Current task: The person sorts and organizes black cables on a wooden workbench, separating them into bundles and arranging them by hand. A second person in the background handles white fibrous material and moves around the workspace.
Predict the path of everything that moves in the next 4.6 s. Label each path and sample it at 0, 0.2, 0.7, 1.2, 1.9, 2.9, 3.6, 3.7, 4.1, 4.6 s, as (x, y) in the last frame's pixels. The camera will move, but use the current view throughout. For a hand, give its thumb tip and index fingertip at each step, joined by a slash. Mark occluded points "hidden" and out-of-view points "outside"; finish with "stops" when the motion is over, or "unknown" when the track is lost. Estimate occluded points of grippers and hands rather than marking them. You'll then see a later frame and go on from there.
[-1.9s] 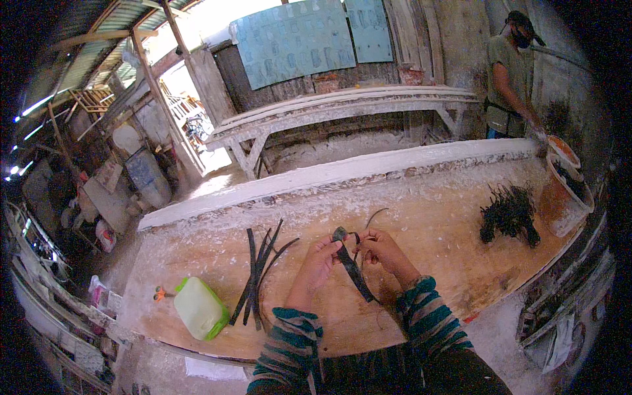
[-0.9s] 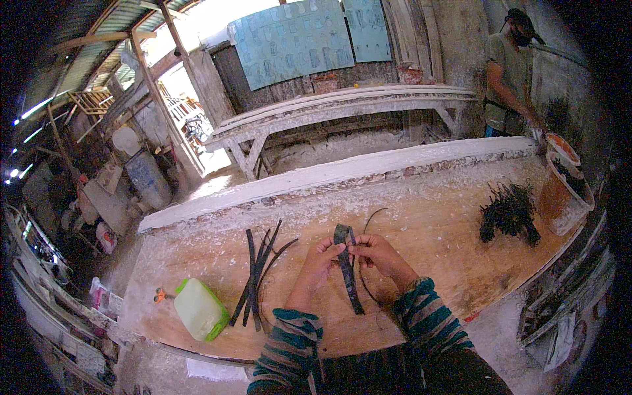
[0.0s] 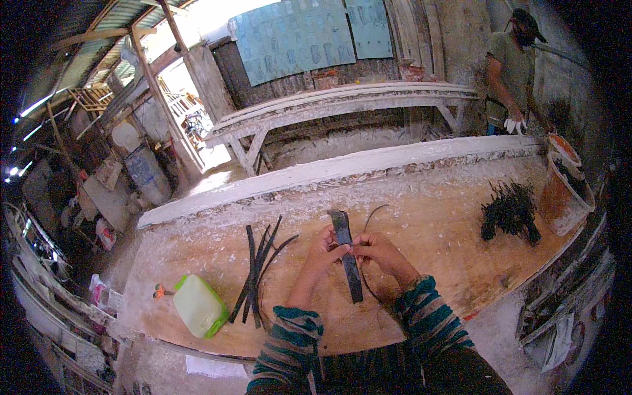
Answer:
wide black rubber strip: (348, 256) (347, 255) (348, 255) (351, 255) (348, 254) (249, 250) (263, 243) (271, 245) (342, 248) (367, 250)
narrow black rubber strip: hidden hidden hidden hidden hidden (311, 232) (323, 251) (330, 249) (323, 254) (336, 270)
left hand: (345, 244)/(342, 229) (346, 244)/(344, 234) (347, 246)/(344, 246) (350, 250)/(351, 246) (346, 245)/(349, 243) (223, 239)/(228, 237) (237, 234)/(241, 231) (245, 232)/(250, 231) (345, 293)/(352, 293) (342, 276)/(344, 273)
right hand: (350, 251)/(350, 252) (351, 248)/(351, 249) (354, 246)/(354, 247) (354, 250)/(359, 250) (351, 249)/(354, 247) (381, 245)/(384, 238) (377, 231)/(382, 230) (369, 237)/(372, 230) (344, 263)/(341, 232) (374, 219)/(369, 233)

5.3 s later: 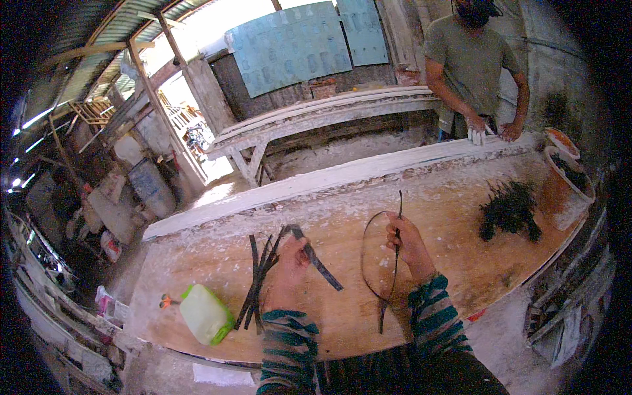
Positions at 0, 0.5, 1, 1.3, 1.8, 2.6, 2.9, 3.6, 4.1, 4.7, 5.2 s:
wide black rubber strip: (309, 252) (343, 252) (349, 254) (350, 254) (350, 255) (353, 255) (355, 258) (280, 244) (281, 255) (333, 249) (322, 233)
thin black rubber strip: hidden hidden hidden hidden hidden hidden hidden (350, 224) (378, 250) (352, 269) (352, 269)
left hand: (301, 239)/(301, 238) (348, 253)/(344, 244) (351, 251)/(349, 248) (348, 250)/(346, 251) (349, 251)/(346, 252) (350, 253)/(351, 254) (348, 253)/(351, 250) (260, 236)/(265, 241) (268, 235)/(269, 244) (330, 248)/(335, 248) (313, 238)/(320, 235)
right hand: (393, 217)/(388, 217) (367, 233)/(364, 231) (354, 249)/(354, 253) (355, 250)/(358, 254) (353, 253)/(359, 253) (351, 254)/(359, 254) (357, 249)/(360, 250) (395, 223)/(397, 225) (384, 236)/(386, 239) (369, 227)/(360, 227) (369, 230)/(367, 243)

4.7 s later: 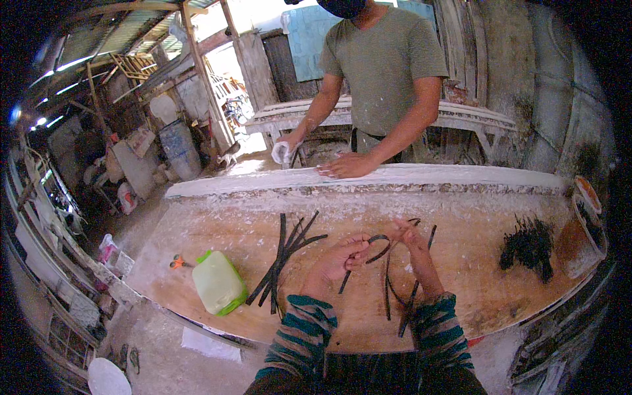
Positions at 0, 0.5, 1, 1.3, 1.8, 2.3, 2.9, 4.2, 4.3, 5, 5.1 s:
wide black rubber strip: (367, 243) (358, 226) (371, 231) (385, 228) (402, 224) (407, 222) (392, 193) (382, 228) (381, 229) (368, 229) (367, 227)
left hand: (365, 241)/(369, 242) (349, 228)/(355, 227) (350, 232)/(355, 234) (353, 233)/(358, 237) (361, 247)/(362, 250) (361, 248)/(359, 245) (370, 241)/(369, 243) (379, 251)/(381, 249) (379, 251)/(381, 249) (372, 241)/(374, 243) (371, 239)/(373, 242)
right hand: (407, 230)/(397, 228) (404, 233)/(398, 246) (418, 228)/(415, 233) (423, 227)/(414, 223) (440, 221)/(435, 206) (441, 220)/(441, 204) (407, 234)/(407, 234) (384, 252)/(386, 253) (384, 253)/(386, 253) (382, 253)/(380, 248) (380, 256)/(376, 250)

